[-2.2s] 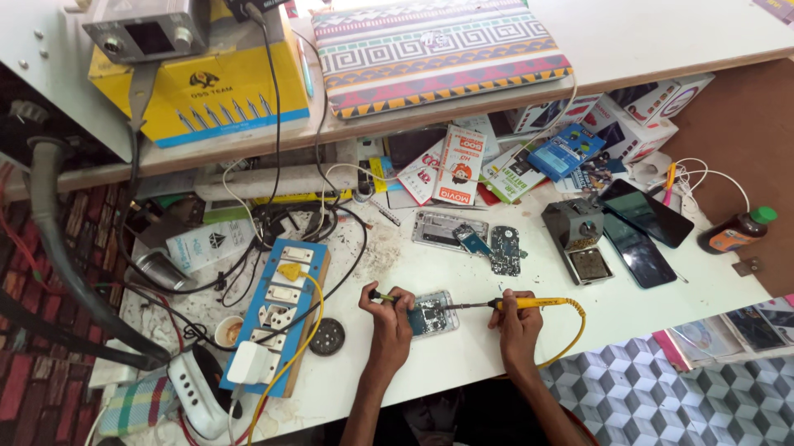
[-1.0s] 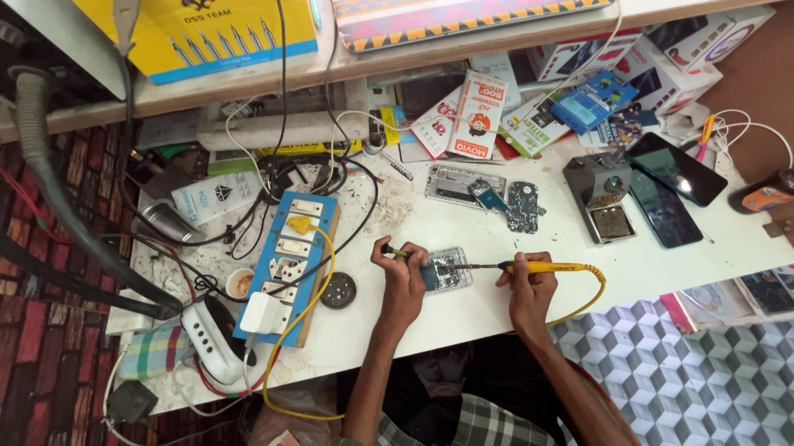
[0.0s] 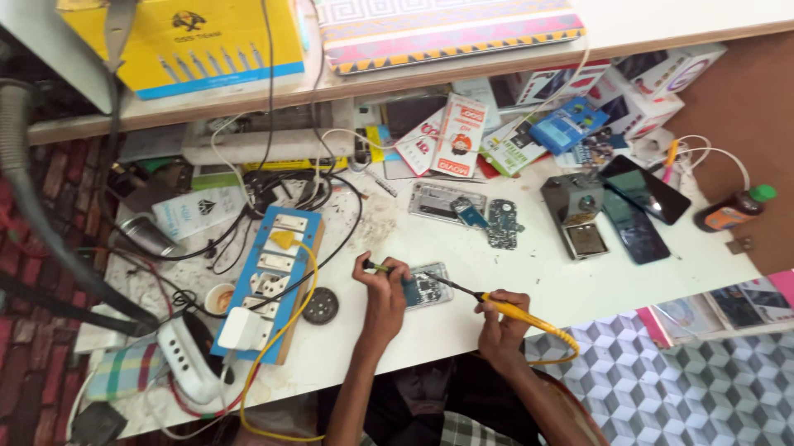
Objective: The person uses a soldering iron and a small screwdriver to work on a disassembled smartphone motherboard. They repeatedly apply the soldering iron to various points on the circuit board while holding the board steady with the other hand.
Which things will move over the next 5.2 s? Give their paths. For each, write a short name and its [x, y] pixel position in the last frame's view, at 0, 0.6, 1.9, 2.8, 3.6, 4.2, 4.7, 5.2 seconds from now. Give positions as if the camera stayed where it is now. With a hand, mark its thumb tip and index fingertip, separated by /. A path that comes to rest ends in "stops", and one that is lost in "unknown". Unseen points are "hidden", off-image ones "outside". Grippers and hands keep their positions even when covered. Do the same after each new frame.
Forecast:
small green and black screwdriver: [383, 269] [379, 267] [377, 269] hidden hidden hidden [369, 324] [373, 257]
left hand: [399, 266]/[383, 258] [395, 267]/[376, 254] [391, 266]/[374, 255] [443, 397]/[447, 390] [414, 370]/[417, 358] outside/[429, 429] [389, 324]/[393, 305] [385, 245]/[383, 235]
right hand: [486, 300]/[498, 294] [490, 297]/[497, 295] [496, 291]/[502, 296] [508, 285]/[511, 294] [505, 285]/[507, 296] [500, 282]/[503, 293] stops

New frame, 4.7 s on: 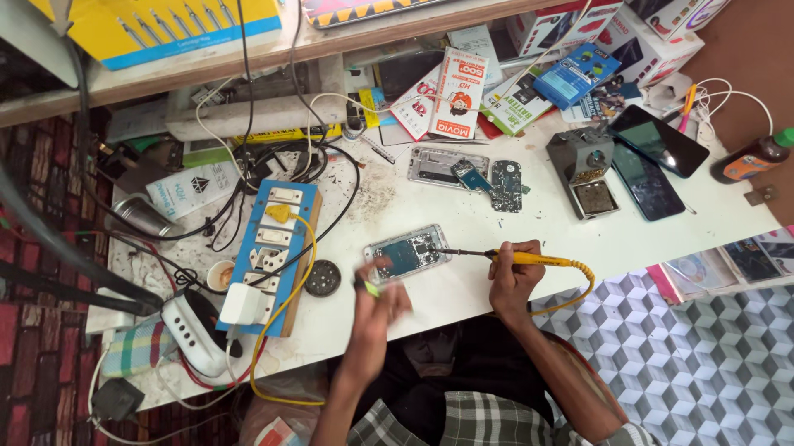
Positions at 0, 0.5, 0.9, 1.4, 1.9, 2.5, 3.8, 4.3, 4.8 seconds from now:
yellow soldering iron: [509, 256] [512, 256] [515, 259] [516, 254] [516, 256] [518, 255] [528, 240] [516, 239] [514, 239]
small green and black screwdriver: [371, 290] [374, 223] [376, 216] [377, 224] [373, 224] [382, 227] [385, 231] stops
left hand: [390, 289]/[394, 270] [386, 210]/[384, 199] [386, 205]/[382, 194] [387, 213]/[377, 201] [383, 213]/[378, 201] [394, 218]/[387, 205] [399, 229]/[365, 201] [400, 230]/[378, 206] [395, 234]/[381, 211]
right hand: [507, 243]/[509, 253] [509, 241]/[511, 252] [513, 243]/[514, 255] [513, 240]/[514, 253] [515, 240]/[514, 255] [518, 237]/[518, 250] [529, 225]/[521, 239] [516, 224]/[512, 240] [516, 225]/[513, 241]

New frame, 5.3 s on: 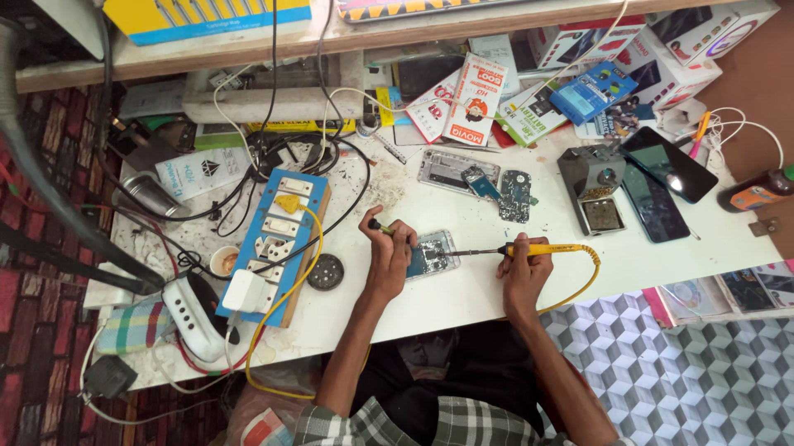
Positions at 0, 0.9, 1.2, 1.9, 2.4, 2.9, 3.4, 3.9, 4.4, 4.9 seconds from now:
right hand: [523, 234]/[517, 249] [514, 246]/[514, 256] [512, 244]/[512, 255] [523, 241]/[521, 253] [526, 237]/[521, 251] [523, 236]/[519, 252] [524, 237]/[521, 253] [530, 226]/[525, 241] [520, 228]/[515, 242] [510, 227]/[508, 241]

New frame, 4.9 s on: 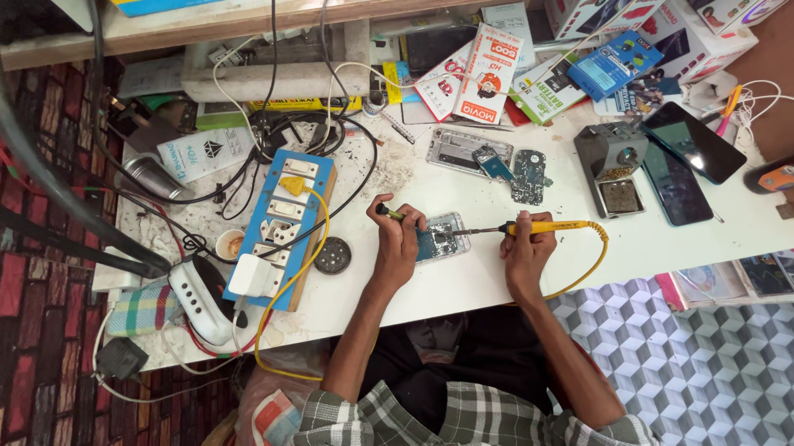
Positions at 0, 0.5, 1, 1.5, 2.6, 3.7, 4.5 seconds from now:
yellow soldering iron: [522, 228] [510, 253] [485, 286] [470, 297] [509, 276] [540, 245] [542, 249]
small green and black screwdriver: [396, 216] [396, 218] [394, 215] [394, 216] [394, 216] [396, 212] [418, 229]
left hand: [411, 212]/[399, 199] [411, 215]/[398, 201] [411, 214]/[395, 199] [410, 213]/[396, 199] [411, 211]/[397, 200] [412, 206]/[399, 191] [434, 256]/[412, 219]
right hand: [525, 212]/[522, 226] [507, 241]/[513, 248] [473, 272]/[483, 276] [457, 281]/[469, 289] [501, 267]/[509, 273] [552, 229]/[542, 242] [553, 235]/[544, 245]

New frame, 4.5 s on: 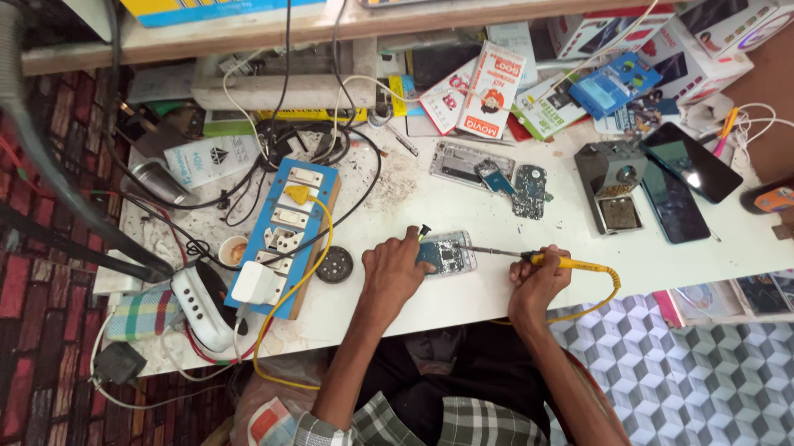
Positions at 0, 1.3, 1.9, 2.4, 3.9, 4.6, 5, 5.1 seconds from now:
yellow soldering iron: [543, 259] [535, 263] [538, 260] [538, 260] [536, 261] [533, 263] [529, 269] [526, 265]
small green and black screwdriver: [421, 237] [406, 223] [411, 221] [407, 227] [409, 223] stops
left hand: [435, 264]/[414, 227] [421, 223]/[410, 204] [425, 225]/[411, 199] [422, 226]/[392, 200] [421, 227]/[404, 200] [418, 225]/[384, 200] [416, 224]/[393, 201] [415, 223]/[394, 201]
right hand: [555, 246]/[546, 255] [540, 247]/[537, 259] [543, 246]/[538, 256] [543, 246]/[538, 257] [542, 245]/[536, 258] [538, 250]/[534, 262] [531, 255]/[529, 261] [528, 253]/[527, 260]

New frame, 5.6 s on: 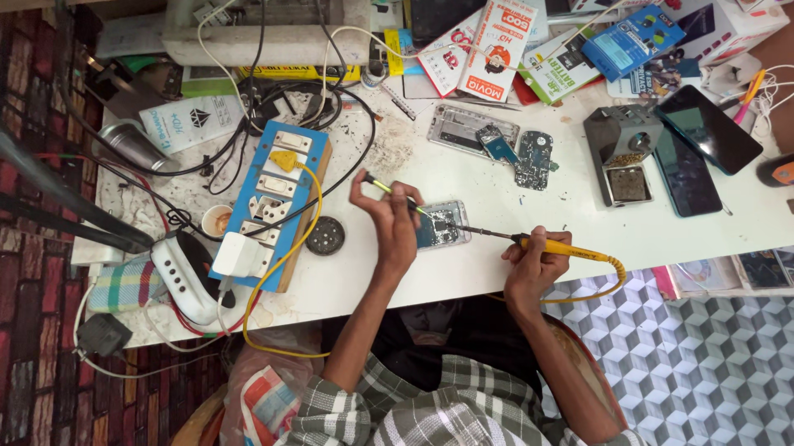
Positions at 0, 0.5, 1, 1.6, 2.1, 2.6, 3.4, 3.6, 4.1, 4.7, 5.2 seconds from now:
small green and black screwdriver: [390, 191] [392, 211] [392, 211] [379, 193] [402, 189] stops
left hand: [396, 185]/[373, 170] [419, 232]/[386, 201] [413, 232]/[390, 203] [395, 193]/[394, 181] [411, 183]/[387, 159] [402, 170]/[387, 154] [404, 182]/[389, 158] [406, 185]/[390, 161] [413, 189]/[385, 157] [413, 194]/[375, 156] [413, 197]/[388, 163]

